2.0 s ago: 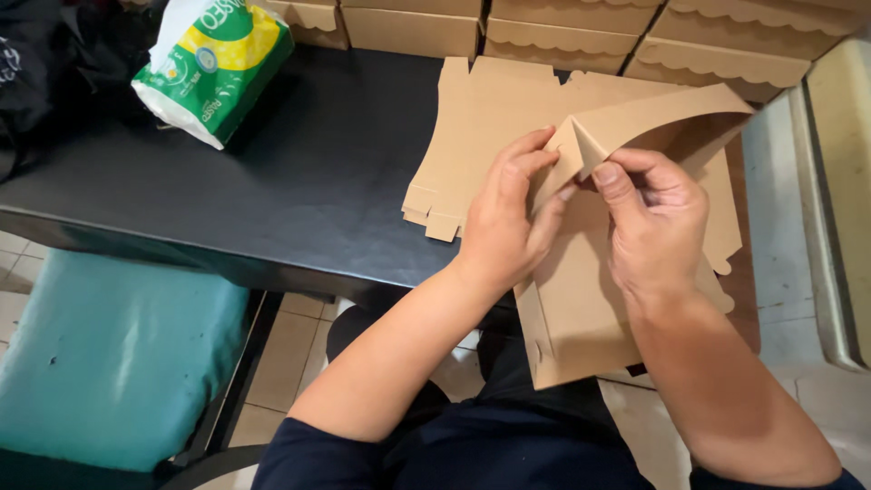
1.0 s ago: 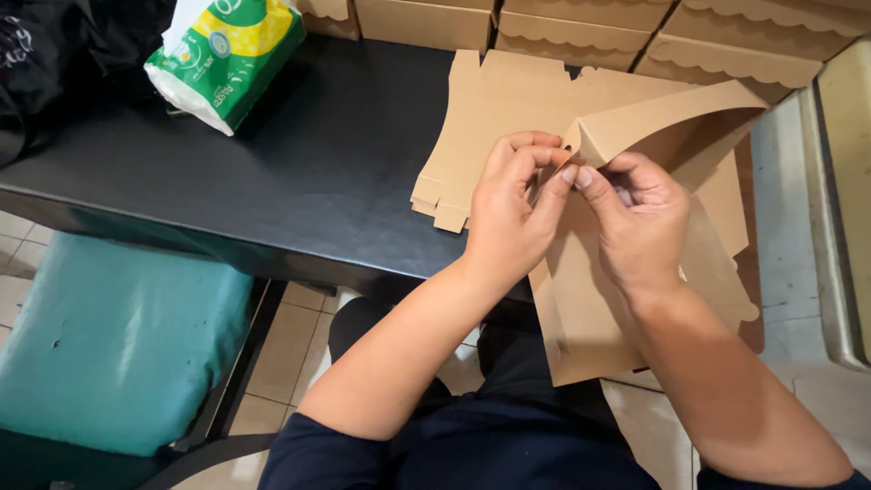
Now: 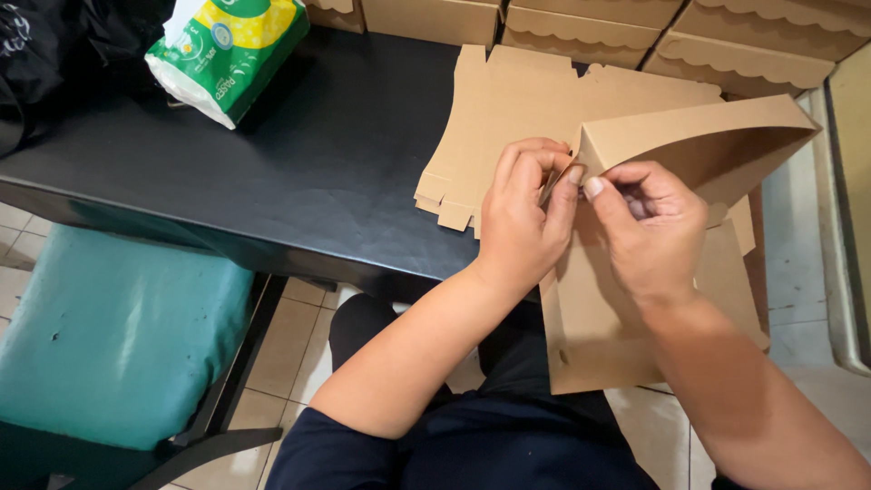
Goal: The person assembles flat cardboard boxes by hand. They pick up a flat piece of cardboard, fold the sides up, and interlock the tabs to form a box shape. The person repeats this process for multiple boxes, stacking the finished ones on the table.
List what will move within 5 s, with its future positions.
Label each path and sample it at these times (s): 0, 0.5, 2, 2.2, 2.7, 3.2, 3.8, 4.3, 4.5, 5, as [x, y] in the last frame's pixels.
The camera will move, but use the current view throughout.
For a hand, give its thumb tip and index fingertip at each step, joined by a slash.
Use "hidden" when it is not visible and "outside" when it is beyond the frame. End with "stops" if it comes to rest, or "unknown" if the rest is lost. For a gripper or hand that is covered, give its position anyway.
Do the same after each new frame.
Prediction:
partly folded brown cardboard box: [656, 234] [657, 243] [658, 258] [658, 258] [654, 257] [656, 266] [626, 246] [588, 223] [597, 193] [563, 177]
left hand: [576, 170]/[566, 163] [572, 172]/[561, 166] [575, 192]/[571, 182] [579, 203]/[574, 183] [582, 219]/[582, 164] [573, 212]/[566, 157] [541, 220]/[506, 149] [498, 170]/[478, 83] [503, 144]/[484, 106] [719, 176]/[663, 129]
right hand: [596, 181]/[600, 181] [587, 184]/[592, 176] [584, 197]/[593, 175] [591, 193]/[596, 177] [596, 191]/[592, 164] [591, 181]/[590, 191] [655, 162]/[654, 158] [677, 221]/[658, 171] [665, 195]/[691, 144] [619, 197]/[672, 146]

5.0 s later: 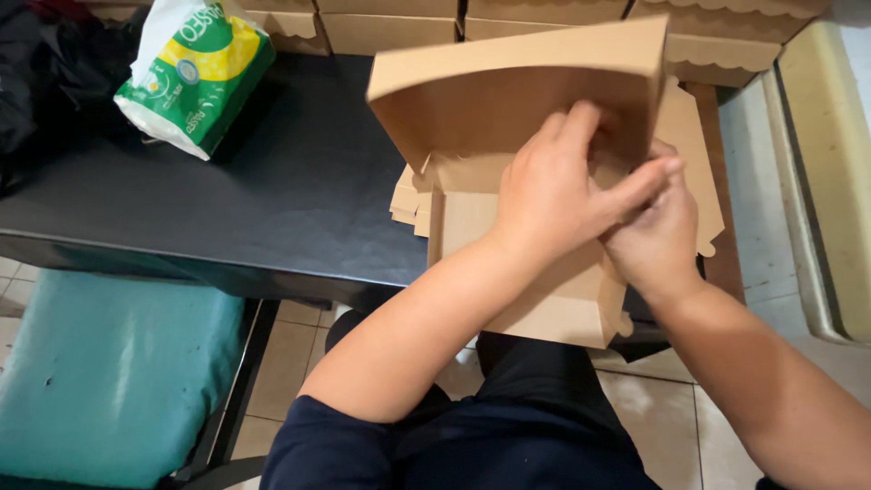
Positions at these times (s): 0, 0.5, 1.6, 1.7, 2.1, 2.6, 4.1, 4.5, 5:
partly folded brown cardboard box: [524, 177] [534, 210] [513, 205] [512, 203] [517, 205] [510, 213] [542, 197] [533, 197] [531, 196]
left hand: [662, 164]/[608, 124] [569, 161]/[571, 147] [519, 149]/[543, 137] [513, 139]/[543, 131] [561, 176]/[564, 169] [572, 197]/[578, 183] [443, 164]/[463, 137] [431, 167]/[461, 152] [460, 126]/[473, 109]
right hand: [580, 192]/[624, 139] [631, 198]/[657, 175] [609, 225]/[594, 200] [601, 225]/[584, 200] [597, 229]/[591, 197] [608, 225]/[629, 175] [679, 197]/[653, 180] [628, 231]/[656, 173] [592, 249]/[615, 195]

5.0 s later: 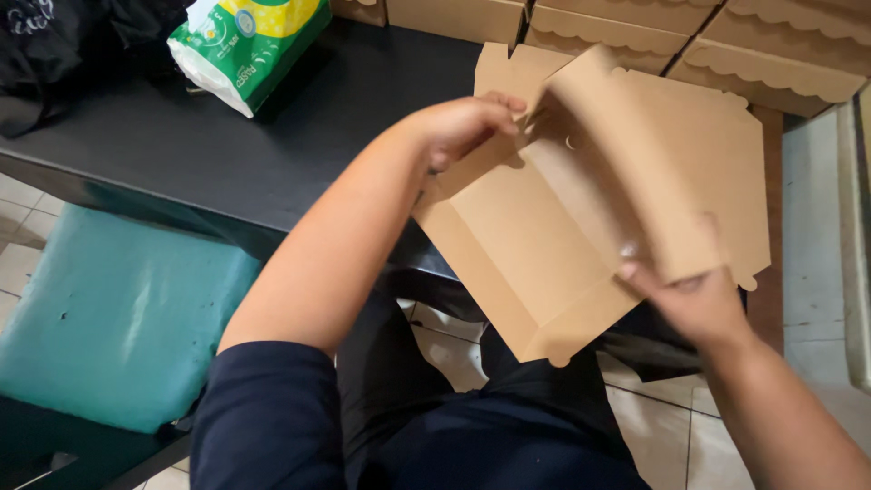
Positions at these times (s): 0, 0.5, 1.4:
partly folded brown cardboard box: [572, 207] [607, 179] [638, 168]
left hand: [509, 127]/[523, 112] [460, 195]/[528, 166] [579, 282]/[595, 166]
right hand: [628, 268]/[659, 218] [665, 265]/[682, 224] [637, 267]/[604, 221]

